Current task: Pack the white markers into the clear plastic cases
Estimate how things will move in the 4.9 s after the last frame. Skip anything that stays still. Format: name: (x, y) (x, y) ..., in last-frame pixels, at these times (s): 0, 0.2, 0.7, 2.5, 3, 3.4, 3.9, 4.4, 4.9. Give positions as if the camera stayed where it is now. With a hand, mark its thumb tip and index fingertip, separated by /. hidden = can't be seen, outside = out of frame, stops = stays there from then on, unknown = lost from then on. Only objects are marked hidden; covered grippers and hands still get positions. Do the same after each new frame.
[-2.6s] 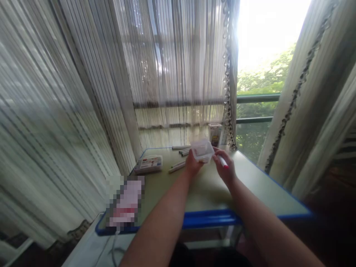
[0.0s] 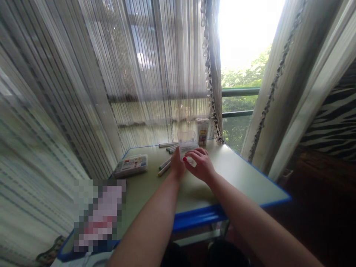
clear plastic marker case with hinged lid: (187, 147) (187, 147) (188, 147) (197, 149) (198, 150) (199, 149) (199, 148) (198, 149) (202, 148)
white marker with yellow cap: (164, 171) (164, 171) (164, 171) (164, 171) (164, 171) (162, 165) (179, 145) (185, 145) (198, 149)
right hand: (185, 161)/(184, 158) (184, 161)/(185, 159) (184, 162)/(184, 160) (195, 158)/(197, 148) (194, 159)/(197, 148) (196, 156)/(199, 147) (197, 155)/(201, 147) stops

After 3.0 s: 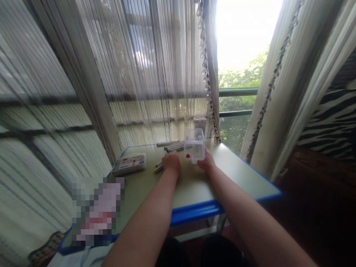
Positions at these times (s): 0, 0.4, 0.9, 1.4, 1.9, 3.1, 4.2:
white marker with yellow cap: (159, 168) (159, 163) (176, 144) (181, 143) (194, 146) hidden hidden
left hand: (174, 158)/(176, 158) (175, 154)/(177, 152) (178, 146)/(178, 144) (184, 144)/(179, 138) (192, 149)/(190, 147) (198, 152)/(195, 146) (195, 154)/(197, 149)
right hand: (192, 157)/(194, 147) (193, 155)/(196, 146) (194, 154)/(198, 145) stops

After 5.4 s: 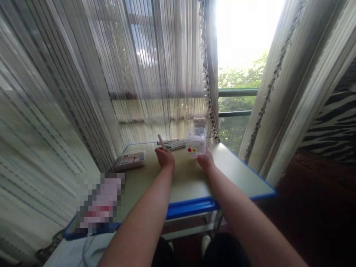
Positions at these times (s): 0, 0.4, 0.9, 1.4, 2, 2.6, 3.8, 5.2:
white marker with green cap: (162, 143) (180, 137) (187, 149) (191, 152) (189, 149) (190, 152) (194, 150) (189, 153)
left hand: (165, 149)/(163, 146) (182, 148)/(182, 140) (187, 150)/(189, 144) (194, 150)/(192, 147) (195, 150)/(190, 148) (196, 150)/(190, 150) (177, 156)/(178, 150) (182, 161)/(181, 159)

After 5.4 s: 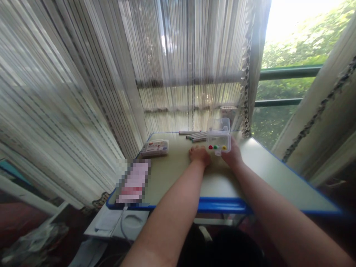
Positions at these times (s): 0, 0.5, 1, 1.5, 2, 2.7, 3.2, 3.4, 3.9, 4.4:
white marker with teal cap: (199, 139) (199, 139) (199, 139) (199, 139) (199, 139) (199, 139) (205, 124) (212, 136) (207, 137) (207, 138)
left hand: (204, 152)/(203, 150) (204, 151)/(203, 149) (200, 149)/(200, 144) (199, 150)/(199, 146) (200, 144)/(198, 144) (196, 143)/(196, 144) (200, 132)/(200, 128) (207, 134)/(208, 131) (206, 135)/(207, 130) unknown

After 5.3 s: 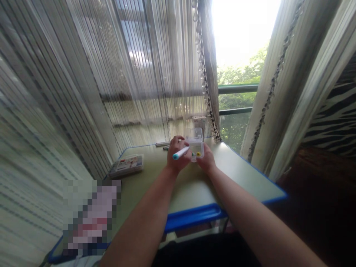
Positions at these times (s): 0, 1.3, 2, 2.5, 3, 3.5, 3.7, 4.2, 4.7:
white marker with teal cap: (181, 152) (183, 148) (188, 154) (185, 149) (182, 140) (184, 142) (186, 146) (189, 147) (192, 147)
left hand: (187, 150)/(188, 147) (193, 151)/(190, 152) (198, 152)/(190, 150) (195, 147)/(188, 148) (194, 145)/(189, 139) (193, 142)/(190, 149) (196, 145)/(189, 148) (199, 148)/(192, 149) (198, 148)/(194, 150)

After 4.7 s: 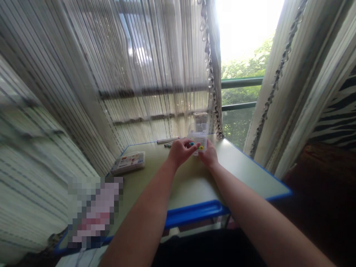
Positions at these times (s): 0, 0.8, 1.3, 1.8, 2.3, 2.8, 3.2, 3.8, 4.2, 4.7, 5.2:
left hand: (199, 145)/(194, 147) (189, 143)/(191, 143) (197, 149)/(199, 146) (199, 150)/(198, 143) (203, 150)/(203, 147) (205, 150)/(201, 147) (189, 146)/(192, 143) (188, 150)/(191, 143) (191, 147)/(193, 146) (185, 145)/(189, 139) (182, 152)/(176, 145)

